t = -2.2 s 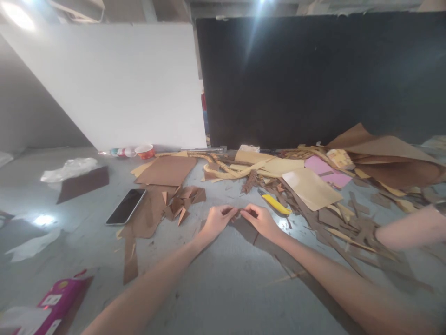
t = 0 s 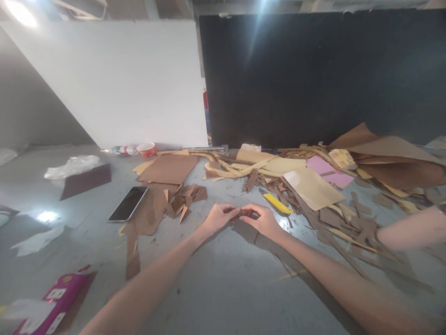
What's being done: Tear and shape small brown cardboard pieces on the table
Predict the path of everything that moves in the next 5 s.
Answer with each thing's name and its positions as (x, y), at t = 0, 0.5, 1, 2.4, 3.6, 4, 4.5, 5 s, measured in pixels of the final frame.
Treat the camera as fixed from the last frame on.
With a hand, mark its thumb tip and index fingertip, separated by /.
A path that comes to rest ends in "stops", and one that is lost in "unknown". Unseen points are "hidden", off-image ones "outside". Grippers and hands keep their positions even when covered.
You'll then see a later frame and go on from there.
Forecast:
small folded brown cardboard piece: (240, 212) (239, 213) (239, 212) (259, 198) (260, 197) (248, 202) (245, 206) (245, 205)
chain of interlocked brown cardboard pieces: (251, 181) (251, 181) (251, 181) (254, 181) (243, 205) (226, 210) stops
left hand: (241, 210)/(240, 217) (240, 210)/(239, 219) (241, 211)/(239, 219) (242, 197)/(249, 196) (239, 207)/(245, 209) (237, 210)/(240, 208) (239, 211)/(242, 212) (241, 212)/(244, 205)
right hand: (241, 217)/(240, 213) (241, 214)/(245, 221) (242, 211)/(245, 218) (257, 198)/(256, 201) (262, 195)/(259, 197) (251, 202)/(248, 204) (247, 207)/(243, 209) (250, 206)/(246, 206)

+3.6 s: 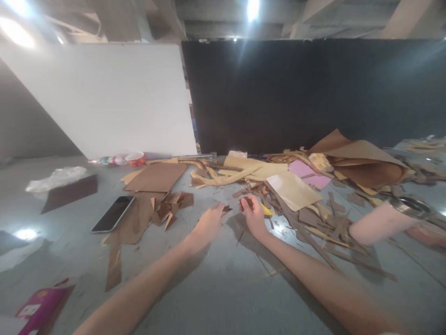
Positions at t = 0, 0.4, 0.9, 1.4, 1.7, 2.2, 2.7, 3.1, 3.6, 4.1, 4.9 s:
small folded brown cardboard piece: (242, 201) (232, 207) (228, 211) (229, 210) (228, 208) (228, 209) (228, 210) (229, 212) (228, 213) (230, 212) (229, 209)
chain of interlocked brown cardboard pieces: (224, 209) (210, 216) stops
left hand: (224, 212)/(229, 214) (223, 215)/(226, 213) (224, 216)/(227, 217) (225, 217)/(229, 210) (223, 215)/(225, 210) (222, 213)/(225, 210) (223, 216)/(226, 214) (225, 218)/(229, 217) (224, 218)/(227, 215) (227, 220)/(230, 212) (221, 213)/(226, 209)
right hand: (243, 199)/(242, 201) (233, 207)/(232, 209) (230, 212)/(227, 213) (233, 211)/(230, 210) (232, 212)/(228, 203) (230, 214)/(229, 217) (229, 212)/(229, 213) (230, 211)/(232, 216) (228, 214)/(227, 218) (235, 207)/(232, 212) (234, 210)/(231, 211)

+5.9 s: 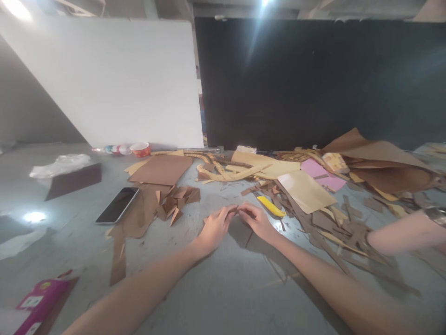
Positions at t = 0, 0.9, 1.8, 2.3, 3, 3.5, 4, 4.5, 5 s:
chain of interlocked brown cardboard pieces: (220, 215) (221, 215) (222, 215) (223, 214) (235, 188) stops
small flat brown cardboard piece: (194, 195) (194, 195) (194, 195) (194, 195) (190, 189) (202, 184) (235, 217) stops
left hand: (230, 214)/(236, 208) (232, 216)/(239, 211) (231, 214)/(236, 208) (231, 213)/(237, 205) (184, 189)/(185, 188) (199, 186)/(202, 189) (235, 213)/(237, 220) (234, 209)/(237, 218) (233, 208)/(233, 219)
right hand: (239, 212)/(236, 216) (240, 210)/(239, 214) (239, 213)/(238, 215) (238, 213)/(239, 217) (250, 202)/(246, 202) (246, 204)/(243, 206) (239, 213)/(247, 221) (239, 210)/(244, 220) (238, 219)/(232, 218)

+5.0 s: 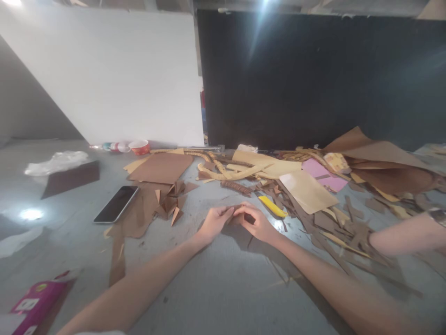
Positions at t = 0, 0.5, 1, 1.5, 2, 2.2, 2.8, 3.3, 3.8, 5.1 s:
left hand: (235, 208)/(235, 219) (238, 211)/(240, 221) (241, 215)/(238, 218) (240, 215)/(239, 221) (238, 213)/(238, 222) (238, 213)/(238, 223) (230, 222)/(234, 216) (231, 226)/(237, 217) (231, 227)/(238, 216) (226, 226)/(237, 216)
right hand: (240, 219)/(234, 219) (239, 213)/(242, 217) (239, 212)/(240, 209) (239, 211)/(240, 212) (238, 212)/(242, 215) (237, 213)/(245, 222) (237, 213)/(242, 217) (239, 212)/(238, 209) (241, 212)/(239, 214) (245, 222)/(237, 213)

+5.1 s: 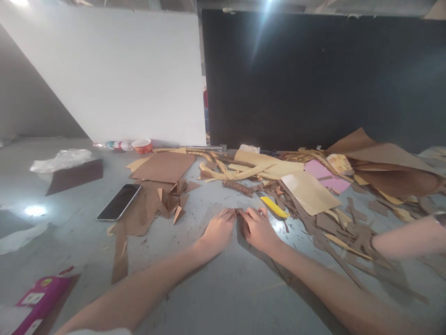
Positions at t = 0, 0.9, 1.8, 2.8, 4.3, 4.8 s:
right hand: (246, 222)/(239, 213) (246, 226)/(238, 219) (245, 226)/(242, 225) (238, 220)/(239, 215) (244, 211)/(247, 217) (244, 209)/(248, 216)

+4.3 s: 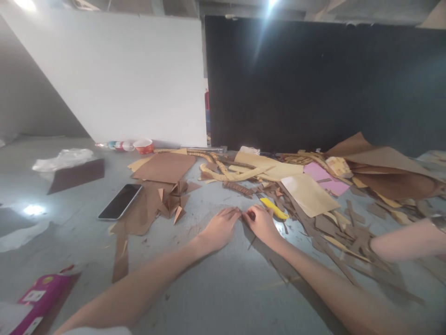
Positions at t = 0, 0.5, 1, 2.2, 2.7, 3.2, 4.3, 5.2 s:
right hand: (244, 212)/(247, 218) (244, 210)/(247, 218) (246, 215)/(249, 226) (245, 216)/(242, 216) (243, 214)/(242, 216) (243, 208)/(246, 215) (246, 217)/(250, 227) (246, 208)/(248, 211)

